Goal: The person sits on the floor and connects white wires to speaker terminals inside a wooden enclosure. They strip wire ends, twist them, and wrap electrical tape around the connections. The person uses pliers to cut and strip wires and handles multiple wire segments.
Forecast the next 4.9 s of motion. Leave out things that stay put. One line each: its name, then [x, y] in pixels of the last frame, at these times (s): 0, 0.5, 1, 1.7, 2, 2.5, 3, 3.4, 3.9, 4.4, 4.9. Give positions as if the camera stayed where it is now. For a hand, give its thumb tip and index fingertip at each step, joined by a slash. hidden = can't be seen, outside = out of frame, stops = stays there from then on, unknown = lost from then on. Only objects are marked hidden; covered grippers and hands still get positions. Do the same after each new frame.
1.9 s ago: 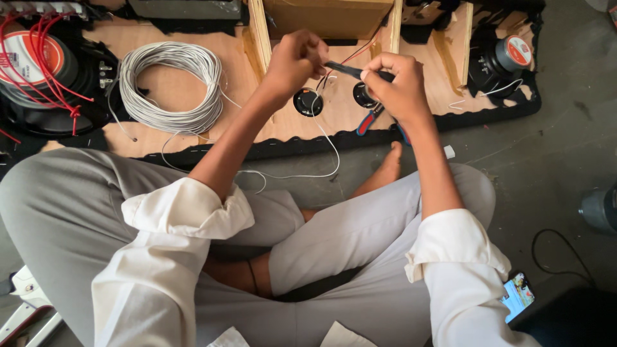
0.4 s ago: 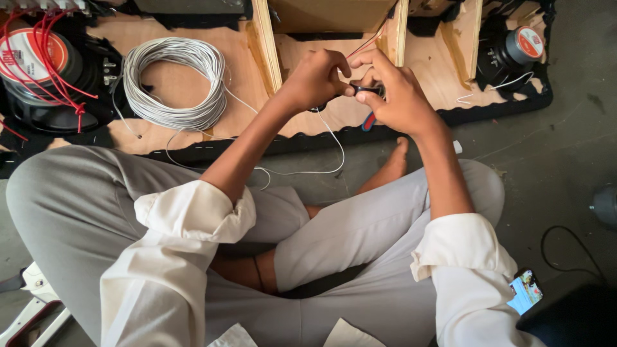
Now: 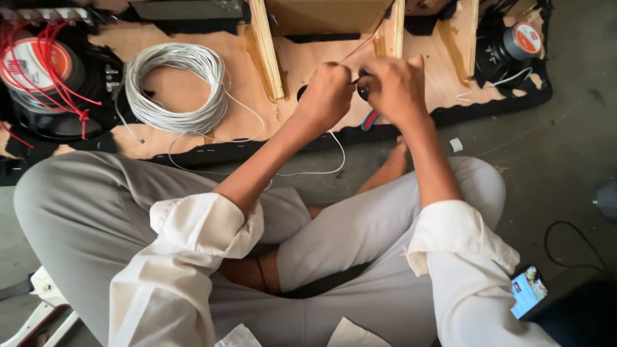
roll of black electrical tape: [364, 85] hidden hidden [351, 94] stops
strip of black tape: hidden hidden hidden [340, 82] [391, 38] [344, 12] [342, 31] [340, 43] [344, 38] [338, 38] [337, 49]
thin red and black wire: [361, 46] [364, 49] [371, 44] [372, 42] [361, 59] [344, 50] [359, 47] [375, 13] hidden hidden hidden
length of white wire: [342, 156] [347, 163] [364, 160] [349, 158] [345, 165] [335, 149] [326, 139] [325, 138] [324, 137] stops
left hand: [352, 86]/[343, 86] [351, 100]/[354, 96] [429, 176]/[424, 173] [335, 59]/[347, 59] [328, 43]/[316, 28] [321, 71]/[320, 66] [324, 65]/[327, 67] [332, 59]/[335, 66] [327, 49]/[336, 62] [333, 54]/[340, 62] [332, 54]/[327, 48]
right hand: [362, 77]/[357, 64] [361, 77]/[363, 83] [408, 62]/[407, 68] [344, 66]/[343, 72] [385, 46]/[390, 46] [351, 65]/[349, 6] [346, 55]/[346, 21] [342, 52]/[344, 36] [342, 57]/[345, 29] [342, 56]/[346, 9] [344, 58]/[343, 53]

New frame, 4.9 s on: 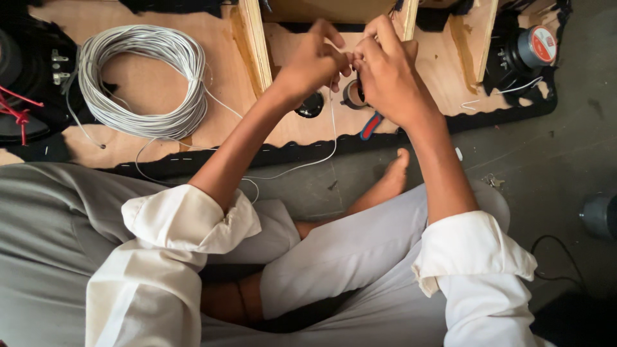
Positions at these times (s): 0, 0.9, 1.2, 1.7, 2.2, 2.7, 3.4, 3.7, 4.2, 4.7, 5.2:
strip of black tape: [351, 52] [347, 71] [353, 59] [360, 43] [335, 71] [338, 66] [344, 57] [354, 49] [354, 57] [361, 69] [358, 71]
thin red and black wire: hidden [389, 18] [390, 18] [368, 33] [349, 45] [383, 16] [383, 23] [373, 33] [358, 47] [350, 52] [354, 29]
left hand: [344, 56]/[338, 49] [343, 55]/[344, 66] [340, 55]/[336, 62] [351, 51]/[340, 59] [330, 54]/[332, 67] [328, 54]/[329, 55] [333, 53]/[335, 59] [344, 47]/[345, 52] [340, 48]/[342, 61] [323, 9]/[341, 50] [328, 57]/[320, 25]
right hand: [359, 63]/[359, 58] [329, 88]/[355, 52] [359, 69]/[360, 56] [371, 30]/[363, 30] [361, 56]/[347, 30] [346, 62]/[346, 54] [351, 61]/[357, 53] [360, 42]/[362, 37] [354, 63]/[353, 49] [350, 76]/[358, 57] [360, 74]/[358, 61]

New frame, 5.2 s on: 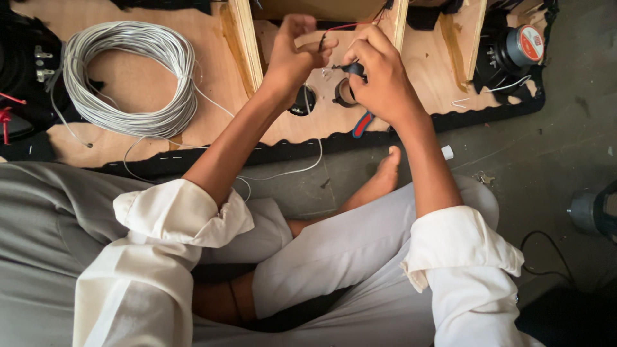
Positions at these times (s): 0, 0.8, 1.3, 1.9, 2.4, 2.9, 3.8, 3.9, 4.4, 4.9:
strip of black tape: [353, 69] [354, 59] [354, 53] [346, 59] [345, 67] [350, 59] [365, 59] [365, 60] [370, 53] hidden
thin red and black wire: [349, 27] [352, 33] [364, 30] [379, 12] [376, 15] [361, 33] [371, 38] [388, 13] stops
left hand: [323, 55]/[315, 22] [328, 31]/[330, 27] [335, 57]/[339, 58] [335, 59]/[336, 65] [336, 62]/[331, 68] [338, 61]/[340, 63] [359, 49]/[351, 47] [359, 48]/[352, 53] [357, 53]/[353, 60] [356, 55]/[352, 58]
right hand: [355, 73]/[353, 60] [357, 60]/[354, 57] [360, 46]/[353, 47] [351, 65]/[346, 55] [342, 76]/[347, 49] [359, 52]/[351, 52] [373, 58]/[372, 51] [371, 62]/[372, 49] [375, 46]/[377, 49] [381, 51]/[373, 46]

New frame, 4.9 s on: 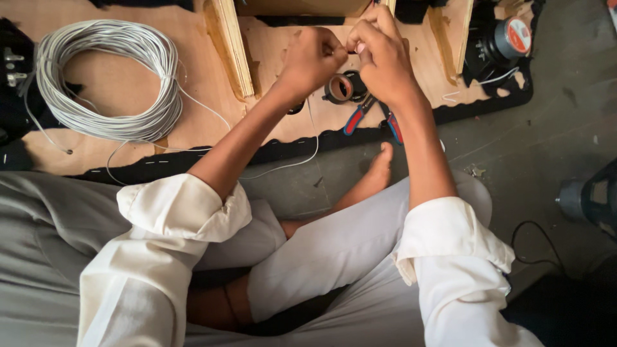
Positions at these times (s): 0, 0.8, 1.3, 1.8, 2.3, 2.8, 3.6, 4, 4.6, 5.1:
coil of white wire: [109, 81] [109, 81] [109, 81] [109, 81] [109, 81] [109, 81] [109, 81] [97, 94] outside outside
strip of black tape: hidden hidden [348, 59] [340, 58] [347, 56] [470, 40] [329, 133] stops
thin red and black wire: [371, 13] [370, 14] [358, 28] [378, 13] [391, 20] [388, 49] [382, 113] stops
length of white wire: [316, 147] [317, 148] [317, 150] [316, 151] [312, 152] outside [217, 151] [235, 225] stops
left hand: [340, 52]/[336, 55] [343, 52]/[340, 51] [332, 60]/[334, 54] [323, 45]/[320, 60] [316, 50]/[314, 55] outside [276, 226]/[267, 193] [161, 156]/[129, 117] outside outside
right hand: [365, 47]/[357, 42] [361, 51]/[363, 47] [349, 61]/[355, 58] [344, 61]/[348, 57] [344, 51]/[341, 51] [406, 22]/[410, 18] [343, 127]/[371, 93] [349, 102]/[368, 74] [292, 135]/[286, 100] [350, 101]/[367, 86]

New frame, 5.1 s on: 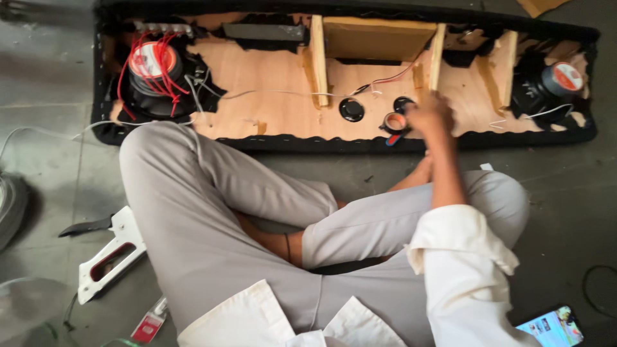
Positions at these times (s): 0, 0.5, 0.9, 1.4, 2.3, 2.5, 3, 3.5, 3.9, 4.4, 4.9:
red and blue handled pliers: [398, 136] [398, 136] [398, 136] [398, 136] [398, 136] [398, 136] [419, 121] [421, 118] [450, 134] [500, 77] [286, 96]
thin red and black wire: [395, 75] [395, 75] hidden hidden hidden [449, 68] [421, 84] stops
length of white wire: [265, 92] [310, 86] [336, 72] [326, 111] [345, 124] [336, 103] [294, 109] [298, 115] [293, 112] [282, 114] [257, 105]
left hand: [137, 89]/[121, 76] [292, 97]/[292, 78] [335, 82]/[330, 80] [312, 110]/[304, 106] [337, 124]/[344, 121] [281, 95]/[278, 97] [221, 115]/[215, 105] [226, 127]/[210, 113] [225, 132]/[217, 119] [206, 104]/[205, 100] [204, 85]/[209, 84]
right hand: [412, 108]/[430, 99] [405, 123]/[442, 113] [414, 118]/[440, 115] [410, 111]/[438, 97] [436, 92]/[437, 95] [470, 99]/[468, 97] [400, 140]/[434, 120] [404, 132]/[445, 114] [450, 131]/[472, 138] [528, 78]/[512, 83] [288, 117]/[288, 93]

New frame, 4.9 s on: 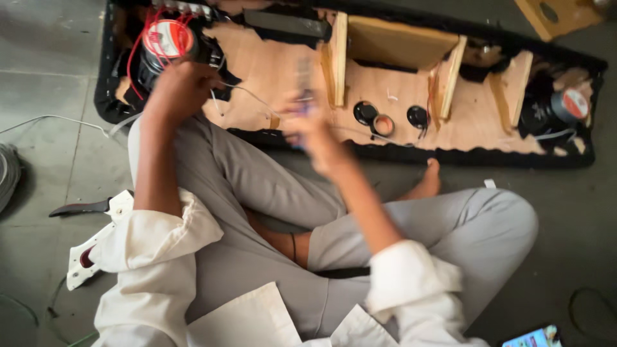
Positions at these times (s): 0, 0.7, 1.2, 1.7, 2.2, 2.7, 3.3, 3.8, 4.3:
coil of white wire: [6, 178] [6, 178] [6, 178] [6, 178] [6, 178] [6, 178] outside [66, 128] [395, 111]
red and blue handled pliers: [304, 101] [238, 70] [134, 114] [73, 132] [78, 130] [75, 134] [67, 154] [239, 170] [518, 127]
length of white wire: [265, 104] [227, 91] [241, 117] [231, 110] [240, 115] [259, 108] stops
left hand: [214, 82]/[220, 81] [90, 70]/[87, 60] [58, 73]/[62, 79] [58, 83]/[58, 85] [63, 95]/[61, 96] [43, 91]/[44, 92] [50, 176]/[42, 179] [96, 122]/[93, 124] [417, 106]/[411, 105]
right hand: [298, 119]/[300, 95] [257, 94]/[259, 80] [148, 119]/[148, 94] [80, 143]/[82, 123] [84, 139]/[84, 120] [78, 140]/[79, 128] [74, 192]/[70, 161] [227, 188]/[213, 156] [399, 142]/[400, 132]

